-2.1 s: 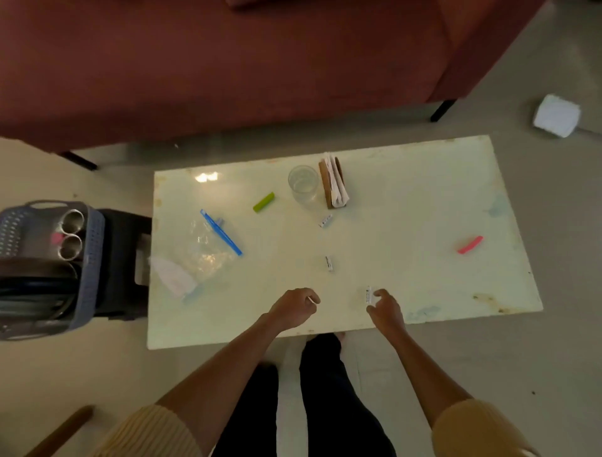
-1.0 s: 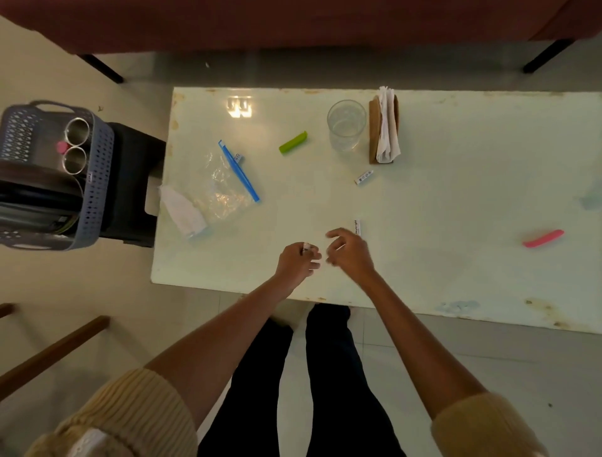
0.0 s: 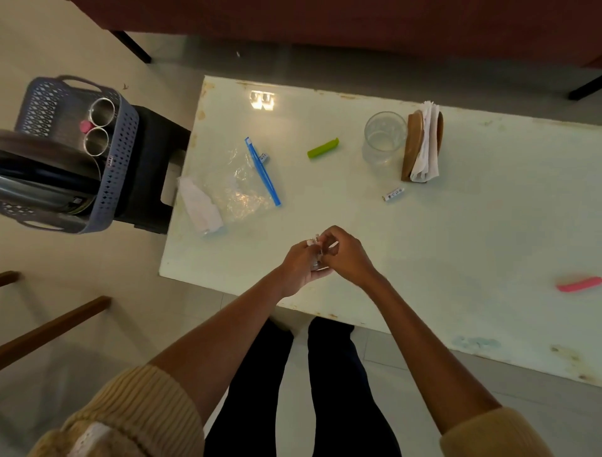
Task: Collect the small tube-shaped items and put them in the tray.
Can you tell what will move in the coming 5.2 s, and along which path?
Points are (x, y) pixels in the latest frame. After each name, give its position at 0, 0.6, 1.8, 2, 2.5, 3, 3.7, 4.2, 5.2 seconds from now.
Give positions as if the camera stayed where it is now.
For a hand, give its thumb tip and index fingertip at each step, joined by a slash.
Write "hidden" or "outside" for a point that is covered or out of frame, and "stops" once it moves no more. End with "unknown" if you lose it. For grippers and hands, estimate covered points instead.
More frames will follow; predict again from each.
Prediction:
small white battery: (262, 159) (262, 159) (262, 159) (262, 159) (275, 210) (215, 263) hidden hidden hidden
left hand: (322, 248)/(330, 247) (299, 235)/(302, 245) (223, 226)/(229, 226) (218, 236)/(222, 234) (225, 237)/(238, 231) (206, 276)/(226, 262) (80, 421)/(111, 390) outside outside
right hand: (316, 254)/(318, 246) (381, 204)/(382, 197) (266, 169)/(263, 162) (264, 158)/(260, 152) (272, 222)/(276, 225) (208, 289)/(229, 290) (74, 360)/(86, 332) outside outside

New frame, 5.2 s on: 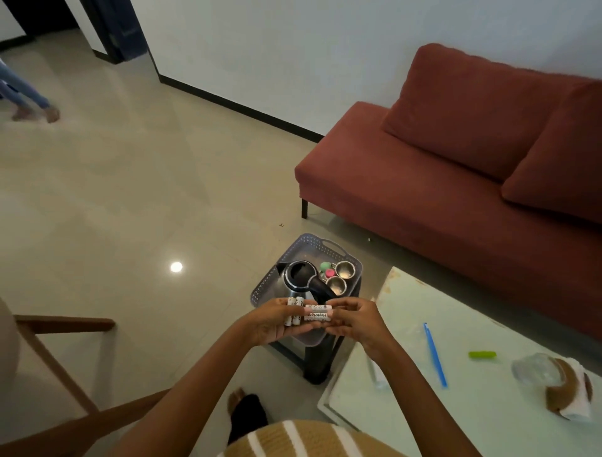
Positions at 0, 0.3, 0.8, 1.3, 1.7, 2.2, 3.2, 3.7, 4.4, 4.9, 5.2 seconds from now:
left hand: (312, 309)/(318, 306) (253, 282)/(262, 279) (230, 259)/(239, 258) (243, 236)/(250, 236) (246, 234)/(253, 233) (236, 240)/(243, 239) (229, 253)/(235, 253) (226, 256)/(232, 256) (257, 244)/(262, 244) (264, 256)/(267, 261) (262, 237)/(263, 242)
right hand: (328, 311)/(326, 304) (268, 282)/(268, 276) (263, 261)/(264, 255) (308, 245)/(308, 241) (307, 254)/(303, 256) (291, 266)/(291, 267) (287, 273)/(290, 278) (279, 281)/(278, 278) (249, 238)/(241, 236) (254, 247)/(251, 244) (262, 238)/(261, 231)

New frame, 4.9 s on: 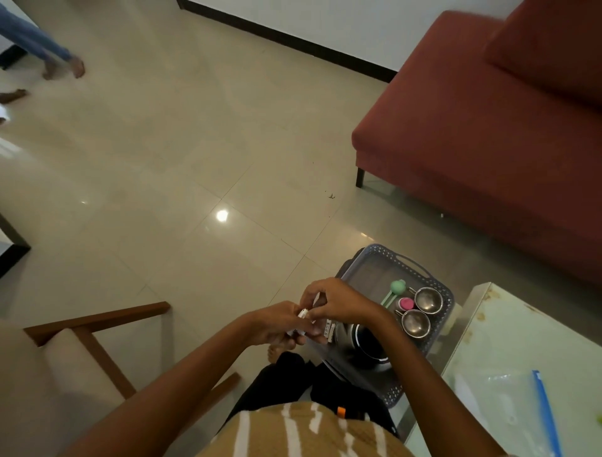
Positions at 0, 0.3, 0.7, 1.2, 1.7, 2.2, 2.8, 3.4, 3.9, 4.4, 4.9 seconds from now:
left hand: (321, 332)/(323, 329) (316, 299)/(317, 297) (304, 268)/(314, 270) (311, 271)/(321, 274) (300, 277)/(308, 283) (292, 286)/(302, 292) (285, 291)/(295, 296) (280, 300)/(292, 303) (294, 299)/(305, 300) (308, 393)/(323, 391) outside
right hand: (306, 314)/(302, 309) (316, 296)/(315, 288) (323, 275)/(325, 268) (330, 281)/(330, 276) (358, 286)/(353, 288) (347, 292)/(345, 294) (347, 290)/(348, 295) (344, 302)/(345, 299) (344, 285)/(341, 288) (329, 410)/(318, 406) outside

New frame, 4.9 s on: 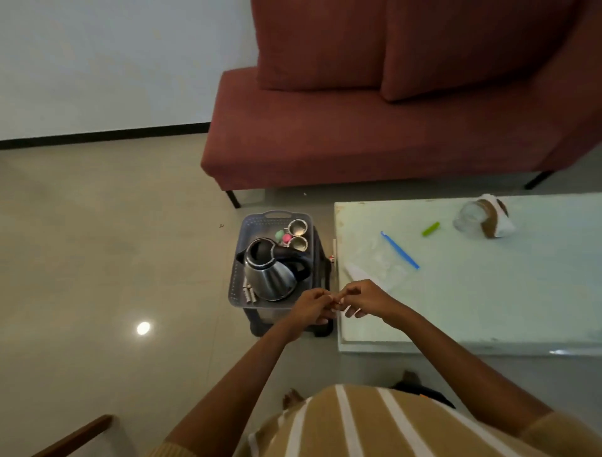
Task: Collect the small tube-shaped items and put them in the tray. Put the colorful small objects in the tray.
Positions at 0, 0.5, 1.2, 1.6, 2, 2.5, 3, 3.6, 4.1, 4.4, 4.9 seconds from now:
pink bag clip: hidden outside outside outside outside outside (544, 256) (427, 270) (395, 288) (401, 283) (469, 269)
green bag clip: (431, 229) (431, 229) (431, 229) (431, 229) (431, 229) (431, 229) (431, 229) (431, 229) (428, 254) (419, 266) (485, 254)
left hand: (331, 296)/(339, 302) (475, 275)/(483, 279) (522, 251)/(529, 257) (585, 243)/(594, 246) (567, 257)/(579, 256) (575, 262)/(583, 262) (557, 250)/(554, 251) (433, 262)/(429, 261) (395, 279)/(395, 276) (401, 270)/(403, 270) (478, 253)/(481, 256)
right hand: (342, 301)/(339, 304) (480, 278)/(483, 285) (548, 275)/(545, 279) outside outside outside (553, 273)/(555, 269) (437, 240)/(430, 234) (431, 248)/(424, 245) (420, 266)/(416, 258) (482, 247)/(466, 238)

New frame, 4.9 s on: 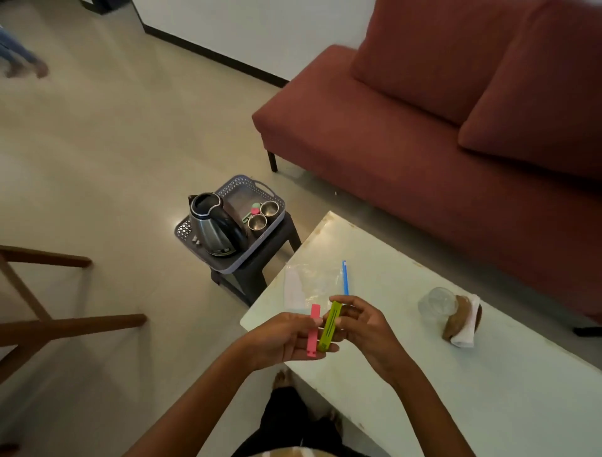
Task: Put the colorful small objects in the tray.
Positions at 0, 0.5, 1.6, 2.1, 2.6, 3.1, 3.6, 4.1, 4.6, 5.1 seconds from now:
pink bag clip: (313, 330) (295, 345) (125, 240) (157, 170) (163, 144) (153, 146) (152, 156) (161, 155) (171, 158) (220, 195)
green bag clip: (329, 326) (308, 338) (141, 248) (164, 181) (197, 160) (222, 200) (217, 214) stops
left hand: (324, 320)/(335, 328) (306, 335)/(313, 342) (136, 237)/(145, 244) (167, 171)/(171, 179) (174, 145)/(176, 152) (160, 148)/(165, 150) (155, 158)/(160, 160) (162, 161)/(170, 158) (167, 165)/(176, 162) (166, 159)/(173, 162)
right hand: (335, 319)/(328, 300) (315, 331)/(306, 313) (148, 232)/(147, 226) (177, 172)/(170, 166) (208, 157)/(203, 151) (228, 190)/(224, 193) (222, 208)/(220, 209) (202, 156)/(199, 155) (183, 161)/(184, 160) (231, 194)/(227, 194)

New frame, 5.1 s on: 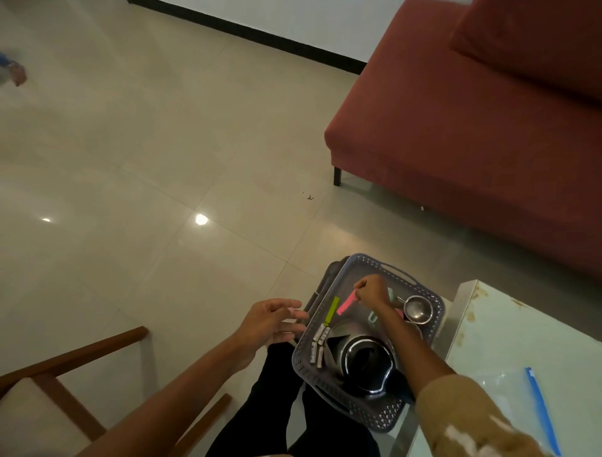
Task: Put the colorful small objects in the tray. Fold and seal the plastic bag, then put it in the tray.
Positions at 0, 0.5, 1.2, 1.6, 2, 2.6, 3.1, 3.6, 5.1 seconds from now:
pink bag clip: (348, 302) (339, 313) (340, 315) (340, 315) hidden hidden hidden hidden hidden
clear plastic bag with blue zipper: (514, 403) (514, 403) (514, 403) (514, 403) (514, 403) (514, 403) (514, 403) (494, 410) outside
left hand: (296, 308)/(303, 305) (289, 308)/(295, 305) (292, 304)/(303, 297) (315, 335)/(324, 329) (317, 442)/(330, 435) outside outside outside outside
right hand: (361, 295)/(353, 294) (347, 301)/(342, 302) (354, 288)/(348, 284) (356, 330)/(346, 323) outside/(329, 456) outside outside outside unknown

